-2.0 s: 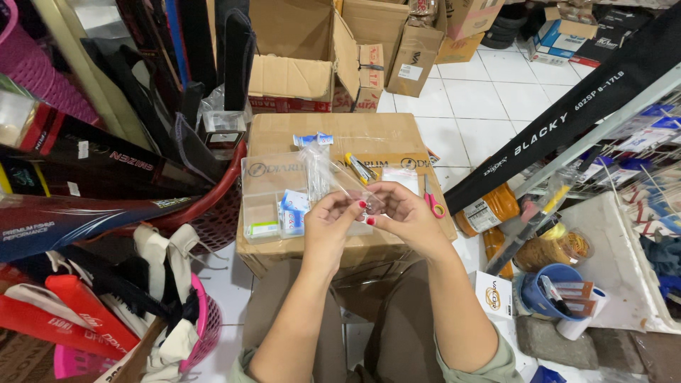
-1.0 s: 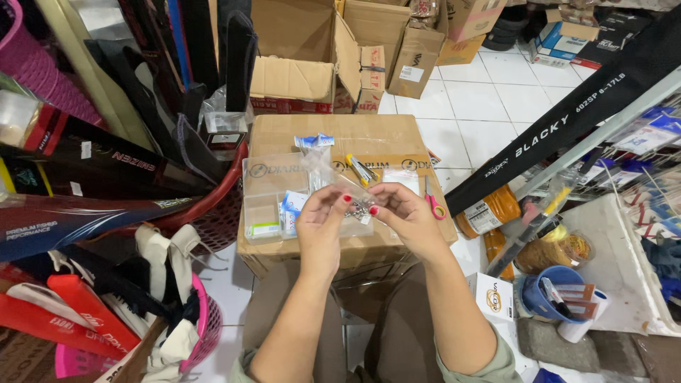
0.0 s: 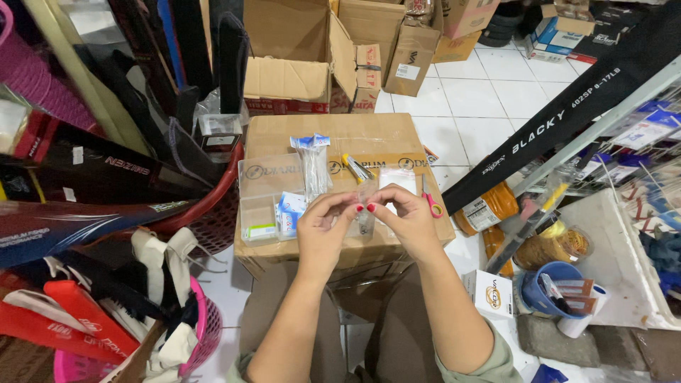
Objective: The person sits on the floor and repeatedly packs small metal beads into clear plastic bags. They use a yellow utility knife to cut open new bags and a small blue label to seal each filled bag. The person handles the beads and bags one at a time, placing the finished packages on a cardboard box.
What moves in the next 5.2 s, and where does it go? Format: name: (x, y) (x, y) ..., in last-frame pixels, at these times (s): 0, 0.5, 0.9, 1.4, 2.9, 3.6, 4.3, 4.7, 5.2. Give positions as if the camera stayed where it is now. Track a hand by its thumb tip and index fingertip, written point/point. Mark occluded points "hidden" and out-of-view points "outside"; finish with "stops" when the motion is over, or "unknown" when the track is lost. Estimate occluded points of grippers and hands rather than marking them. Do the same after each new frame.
clear plastic bag: (366, 209) (361, 213) (339, 203) (326, 204) (339, 190) (333, 178) (337, 180) (339, 181) (371, 202)
left hand: (361, 206)/(355, 191) (357, 204)/(355, 193) (321, 193)/(317, 185) (299, 190)/(297, 187) (325, 201)/(306, 174) (356, 205)/(349, 194) (353, 203)/(347, 193) (353, 201)/(347, 192) (363, 221)/(365, 210)
right hand: (367, 205)/(368, 200) (364, 206)/(360, 197) (358, 222)/(355, 194) (340, 237)/(348, 187) (370, 193)/(368, 180) (367, 199)/(364, 183) (363, 203)/(370, 178) (361, 205)/(370, 180) (377, 197)/(377, 173)

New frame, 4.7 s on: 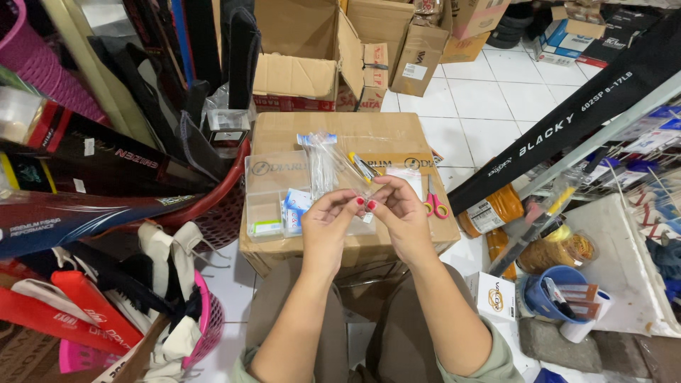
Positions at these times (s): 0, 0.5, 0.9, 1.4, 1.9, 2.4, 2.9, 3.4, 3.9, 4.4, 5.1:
clear plastic bag: (347, 179) (379, 201) (386, 207) (390, 207) (391, 202) (390, 202) (366, 214) stops
left hand: (360, 199)/(355, 190) (370, 220)/(372, 208) (367, 228)/(372, 216) (370, 228)/(375, 216) (368, 223)/(373, 213) (374, 228)/(371, 199) (368, 212)/(361, 205) (364, 208)/(363, 201) (364, 208)/(367, 196) (362, 205)/(364, 197) (361, 205)/(361, 198)
right hand: (369, 204)/(377, 179) (385, 195)/(385, 172) (388, 191)/(391, 181) (400, 191)/(402, 188) (403, 190)/(402, 181) (397, 191)/(400, 191) (364, 211)/(367, 206) stops

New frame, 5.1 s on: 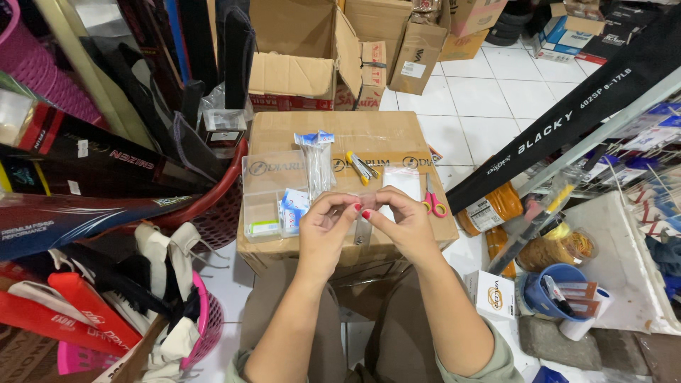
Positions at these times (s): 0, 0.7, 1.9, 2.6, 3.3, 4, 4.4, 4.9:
clear plastic bag: (364, 218) (385, 204) (392, 201) (390, 202) (365, 222) (260, 219) (265, 223) (322, 234)
small blue label: hidden hidden hidden hidden hidden (291, 203) (291, 202) (352, 206)
left hand: (358, 205)/(357, 198) (382, 236)/(363, 216) (377, 218)/(372, 208) (375, 215)/(371, 208) (365, 213)/(363, 205) (247, 203)/(243, 201) (248, 205)/(246, 200) (322, 214)/(320, 210)
right hand: (359, 212)/(363, 206) (389, 191)/(391, 189) (407, 183)/(408, 179) (405, 184)/(407, 185) (366, 212)/(370, 209) (296, 220)/(298, 207) (298, 204)/(297, 195) (349, 215)/(355, 201)

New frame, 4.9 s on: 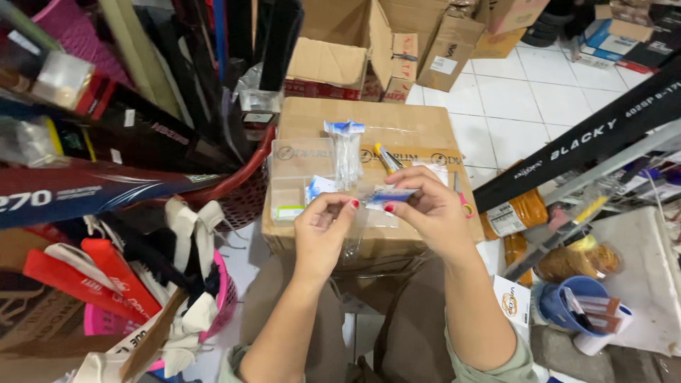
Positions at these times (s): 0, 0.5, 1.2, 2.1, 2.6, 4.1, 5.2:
clear plastic bag: (355, 223) (378, 220) (380, 226) (385, 220) (386, 217) (365, 215) (395, 213)
small blue label: (389, 198) (404, 192) (397, 190) (401, 197) (399, 197) (377, 189) (397, 198)
yellow stapler: (387, 159) (387, 159) (387, 159) (387, 159) (387, 159) (386, 154) (432, 175)
left hand: (357, 203)/(355, 199) (384, 207)/(384, 200) (386, 203)/(382, 200) (386, 205)/(389, 202) (392, 207)/(376, 195) (367, 193)/(365, 190) (389, 203)/(389, 203)
right hand: (385, 206)/(393, 193) (400, 200)/(415, 183) (399, 197)/(400, 178) (397, 200)/(392, 186) (398, 202)/(396, 194) (383, 160)/(399, 147) (418, 151)/(397, 179)

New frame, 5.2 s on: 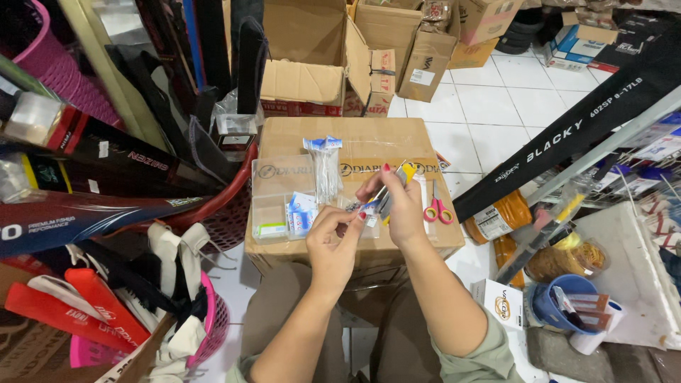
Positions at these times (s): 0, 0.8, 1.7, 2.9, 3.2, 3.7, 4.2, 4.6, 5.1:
clear plastic bag: (368, 224) (372, 232) (347, 223) hidden hidden hidden hidden hidden hidden
small blue label: (369, 210) (380, 217) (351, 204) hidden hidden hidden hidden hidden hidden
yellow stapler: (389, 186) (403, 193) (382, 197) (370, 143) (371, 168) (367, 173) stops
clear plastic bag: hidden hidden hidden hidden hidden (404, 198) (403, 174) (350, 188) (329, 188)
left hand: (362, 215)/(361, 215) (375, 224)/(378, 222) (340, 203)/(340, 200) (311, 207)/(308, 191) (340, 208)/(327, 190) (357, 201)/(350, 191) (362, 200)/(358, 192) (344, 192)/(349, 184) (326, 199)/(332, 180)
right hand: (383, 164)/(367, 191) (390, 169)/(384, 208) (351, 210)/(357, 206) (365, 160)/(374, 140) (367, 179)/(374, 154) (404, 212)/(405, 194) (408, 183)/(406, 168) (364, 226)/(370, 180) (370, 205)/(372, 203)

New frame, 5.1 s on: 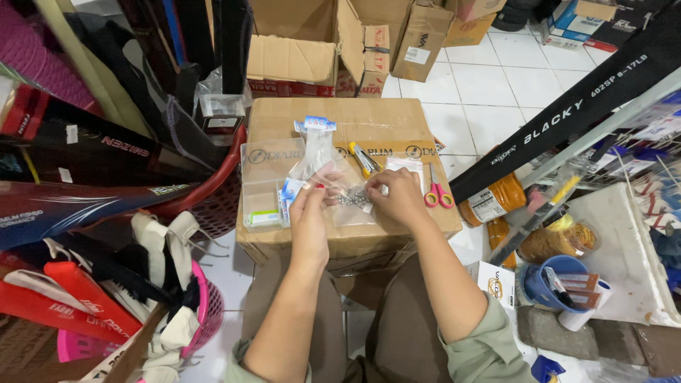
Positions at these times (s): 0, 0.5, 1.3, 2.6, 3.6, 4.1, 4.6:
clear plastic bag: (326, 176) (319, 167) (317, 166) (318, 167) (334, 186) (362, 202) (355, 222)
small metal bead: hidden hidden hidden (378, 197) (380, 188) (369, 189) (351, 202)
left hand: (322, 188)/(328, 167) (323, 180)/(323, 169) (317, 181)/(320, 173) (313, 182)/(318, 174) (329, 183)/(328, 174) (363, 205)/(361, 191) (369, 212)/(366, 193)
right hand: (367, 192)/(369, 190) (377, 193)/(377, 193) (374, 194)/(377, 197) (387, 189)/(384, 185) (387, 190)/(386, 185) (376, 183)/(382, 181) (359, 200)/(362, 198)

